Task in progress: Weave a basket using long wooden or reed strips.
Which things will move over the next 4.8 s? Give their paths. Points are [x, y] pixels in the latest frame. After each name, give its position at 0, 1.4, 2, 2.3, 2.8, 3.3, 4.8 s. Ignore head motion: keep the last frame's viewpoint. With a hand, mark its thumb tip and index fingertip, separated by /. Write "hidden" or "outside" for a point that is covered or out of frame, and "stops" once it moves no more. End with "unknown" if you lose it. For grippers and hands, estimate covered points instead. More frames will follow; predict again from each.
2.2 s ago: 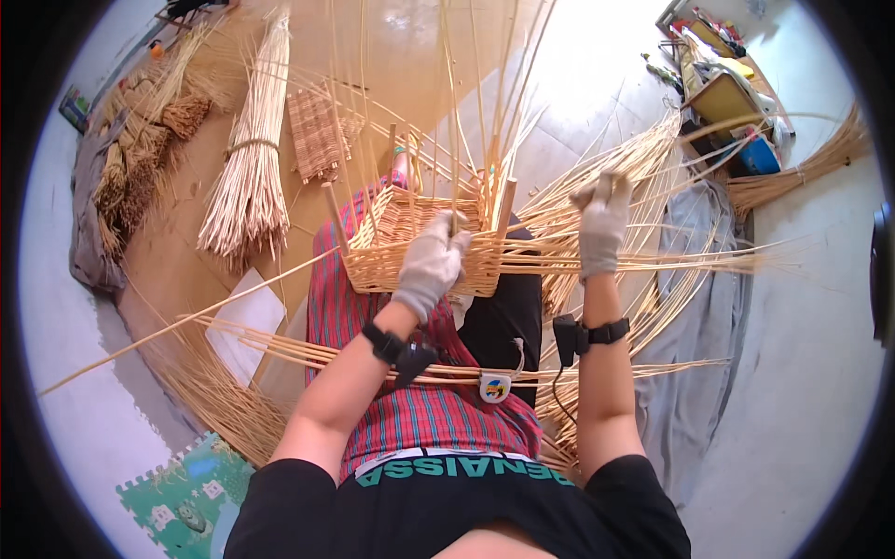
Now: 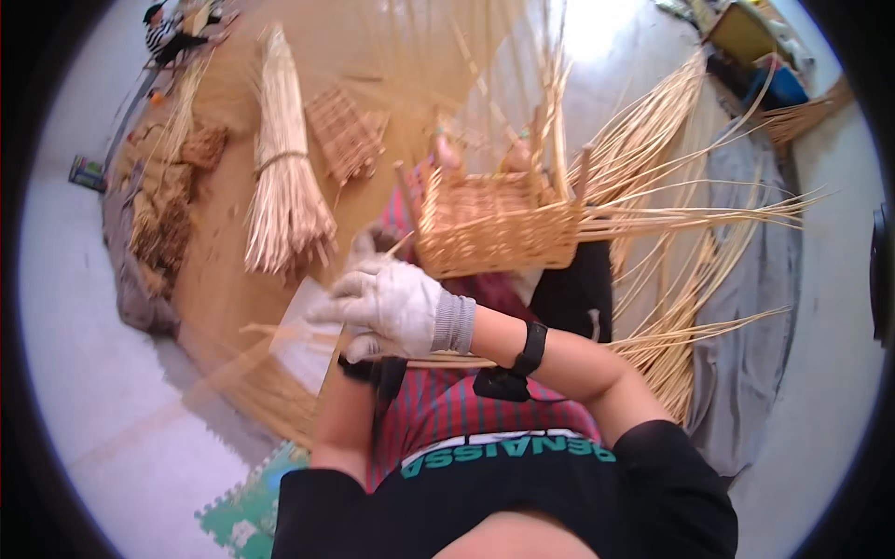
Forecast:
woven wicker basket: [496, 224] [468, 231] [464, 231] [467, 236] [482, 230] [476, 229] [505, 174]
long reed strip: [266, 349] [582, 191] [543, 178] [576, 154] [656, 201] [658, 207] hidden
left hand: [342, 258]/[355, 230] [399, 220]/[408, 232] [427, 239]/[414, 237] [431, 221]/[410, 231] [472, 212]/[467, 218] [489, 214]/[485, 227] [475, 292]/[506, 228]
right hand: [354, 356]/[335, 317] [519, 217]/[514, 210] [519, 225]/[518, 204] [537, 202]/[523, 198] [576, 211]/[583, 199] [588, 186]/[590, 175] [501, 211]/[509, 184]

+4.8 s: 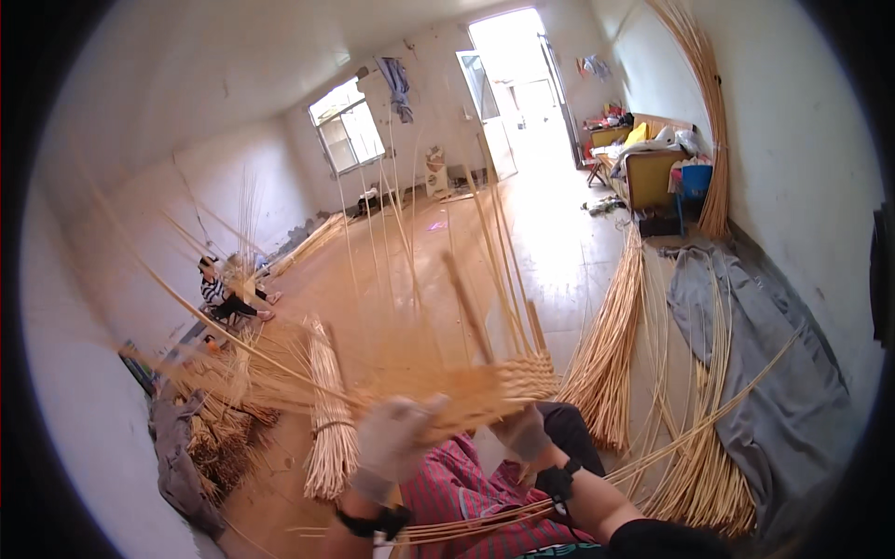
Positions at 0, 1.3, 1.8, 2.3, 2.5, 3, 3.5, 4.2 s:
woven wicker basket: [468, 391] [461, 424] [465, 422] [466, 423] [463, 424] [460, 419] [473, 424] [476, 422]
left hand: [442, 437]/[440, 399] [473, 443]/[482, 416] [456, 464]/[439, 440] [453, 460]/[440, 439] [452, 454]/[439, 438] [438, 449]/[427, 433] [455, 458]/[440, 442] [456, 461]/[450, 439]
right hand: [491, 422]/[492, 404] [508, 405]/[500, 390] [505, 444]/[504, 403] [499, 442]/[503, 403] [496, 438]/[505, 403] [490, 430]/[496, 395] [496, 446]/[507, 410] [510, 448]/[508, 420]

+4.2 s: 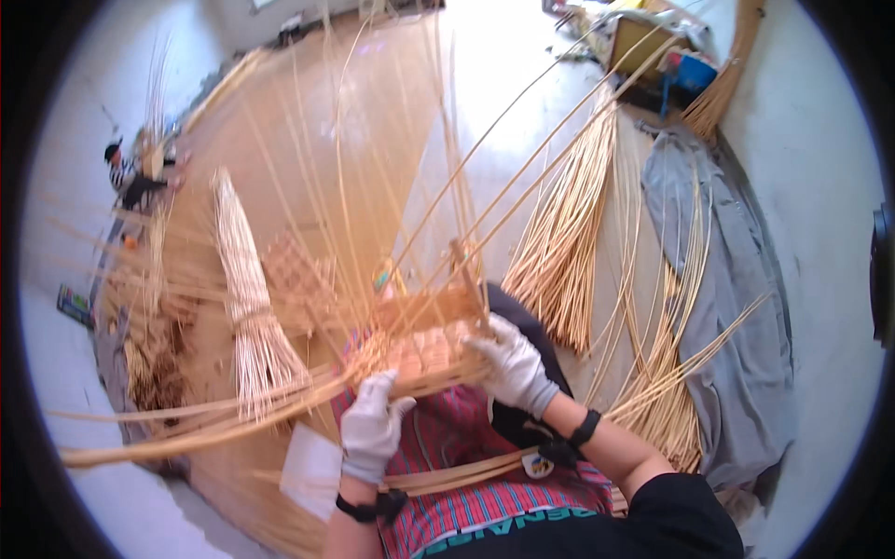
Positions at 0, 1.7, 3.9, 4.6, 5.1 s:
long reed strip: hidden hidden hidden [470, 459] [452, 430]
left hand: [403, 402]/[391, 372] [456, 363]/[450, 322] unknown
right hand: [471, 377]/[469, 341] [478, 286]/[467, 279] [516, 319]/[508, 318] [520, 315]/[514, 316] [477, 437]/[466, 425]

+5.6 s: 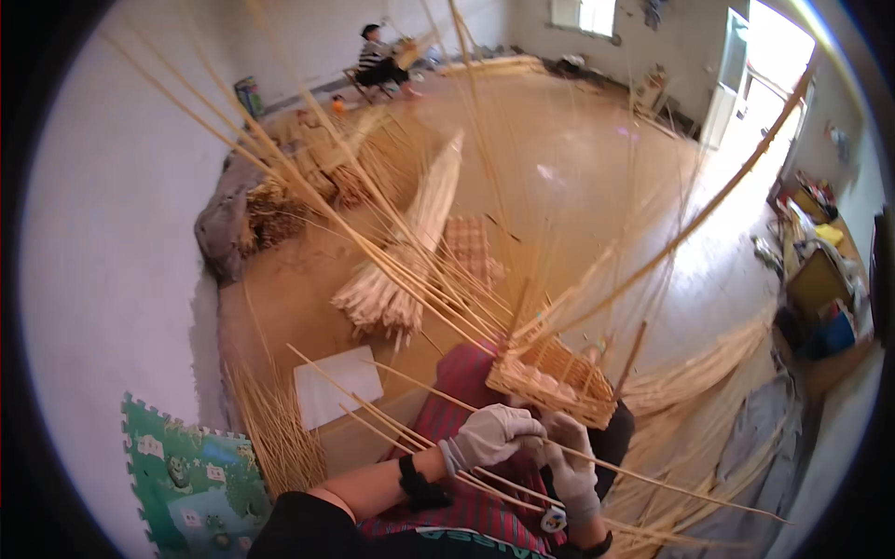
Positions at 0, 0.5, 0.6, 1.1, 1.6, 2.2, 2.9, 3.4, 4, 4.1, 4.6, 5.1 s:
woven wicker basket: [552, 383] [552, 383] [552, 383] [552, 376] [543, 375] [544, 369] [553, 368] [547, 371] [557, 373] [541, 370] [544, 369] [537, 371]
long reed strip: [573, 451] [678, 433] [689, 421] [670, 413] [679, 397] [651, 406] [655, 389] [669, 393] [498, 386] [496, 353] [594, 293] hidden
left hand: [528, 438]/[535, 429] [543, 429]/[543, 421] [541, 406]/[546, 382] [538, 407]/[539, 367] [573, 397]/[569, 396] [580, 393]/[569, 399] [577, 434]/[601, 386] [581, 429]/[598, 370] [578, 411]/[575, 416] [523, 364]/[532, 378] [613, 304]/[611, 293] [536, 433]/[547, 429]
right hand: [552, 441]/[558, 419] [624, 432]/[635, 423] [664, 416]/[665, 415] [676, 407]/[677, 405] [665, 395]/[665, 395] [657, 395]/[659, 393] [635, 382]/[624, 376] [663, 393]/[652, 383] [605, 359]/[608, 361] [583, 357]/[575, 372] [575, 379]/[590, 373] [599, 375]/[603, 368]

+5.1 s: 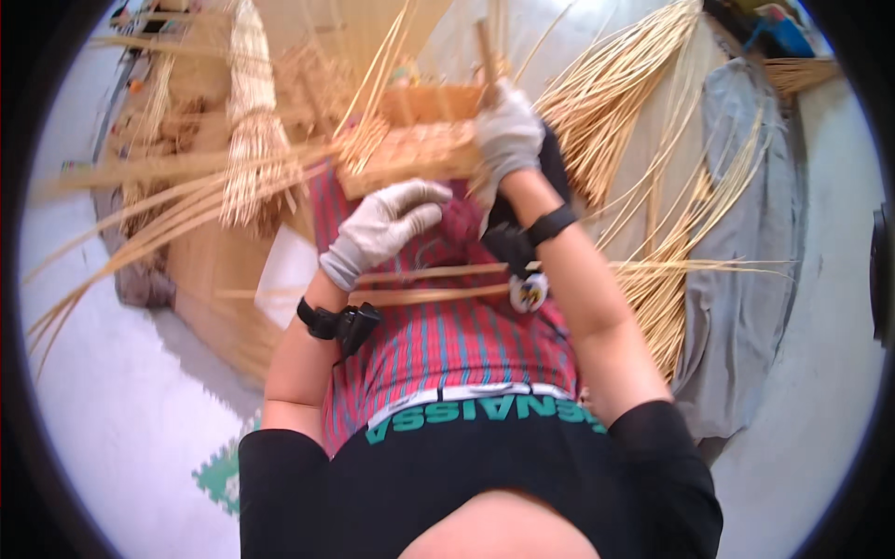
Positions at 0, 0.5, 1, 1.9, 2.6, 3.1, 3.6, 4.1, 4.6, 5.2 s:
long reed strip: hidden [442, 179] [530, 123] [482, 78] [547, 102] stops
long reed strip: hidden hidden hidden hidden hidden [477, 230] [551, 124] [561, 141] [596, 136] [460, 88]
left hand: [436, 214]/[449, 200] [334, 231]/[339, 221] [403, 186]/[388, 138] [441, 147]/[444, 162] [424, 157]/[419, 143] [460, 232]/[459, 226] [342, 182]/[335, 174] [350, 181]/[345, 181] [394, 159]/[406, 174] [428, 153]/[421, 163]
right hand: [490, 104]/[490, 93] [544, 152]/[544, 143] [563, 122]/[563, 116] [485, 97]/[488, 81] [517, 154]/[512, 157] [484, 280]/[480, 261] [530, 130]/[539, 124] [495, 154]/[506, 150] [499, 160]/[511, 155] [474, 101]/[482, 75]

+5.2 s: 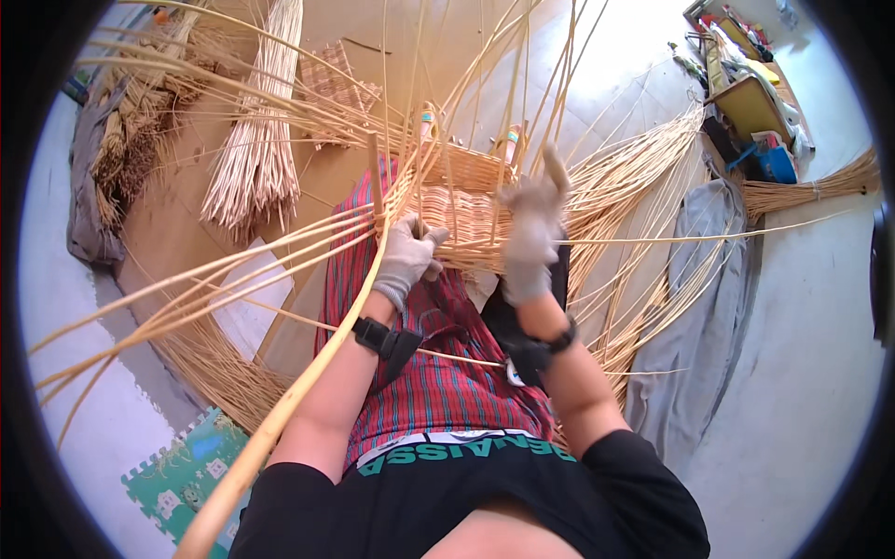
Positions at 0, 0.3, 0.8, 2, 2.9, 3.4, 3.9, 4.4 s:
woven wicker basket: [454, 210] [473, 210] [469, 209] [468, 207] [478, 214] [477, 231] stops
long reed strip: [538, 189] [608, 247] [592, 213] [643, 284] stops
long reed strip: [468, 359] [468, 359] [468, 359] [468, 359] [468, 359] [456, 364] [486, 341] [558, 333]
left hand: [468, 226]/[457, 232] [472, 226]/[438, 236] [515, 236]/[508, 240] [470, 235]/[489, 195] [429, 248]/[418, 213] [335, 311]/[336, 279] [421, 346]/[438, 331] [330, 274]/[335, 263]
right hand: [540, 203]/[555, 181] [564, 248]/[552, 240] [581, 207]/[599, 185] [493, 243]/[537, 198] [559, 180]/[566, 202] [517, 381]/[531, 366] [494, 382]/[493, 353] [504, 309]/[466, 307]

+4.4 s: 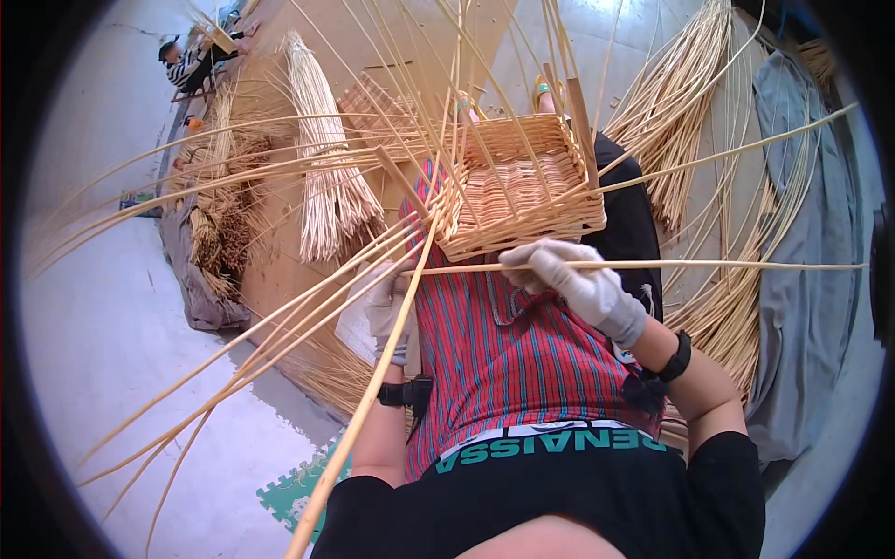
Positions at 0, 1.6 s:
long reed strip: [615, 264] [634, 234]
left hand: [402, 275]/[406, 264] [457, 257]/[440, 243]
right hand: [542, 254]/[513, 265] [551, 244]/[556, 228]

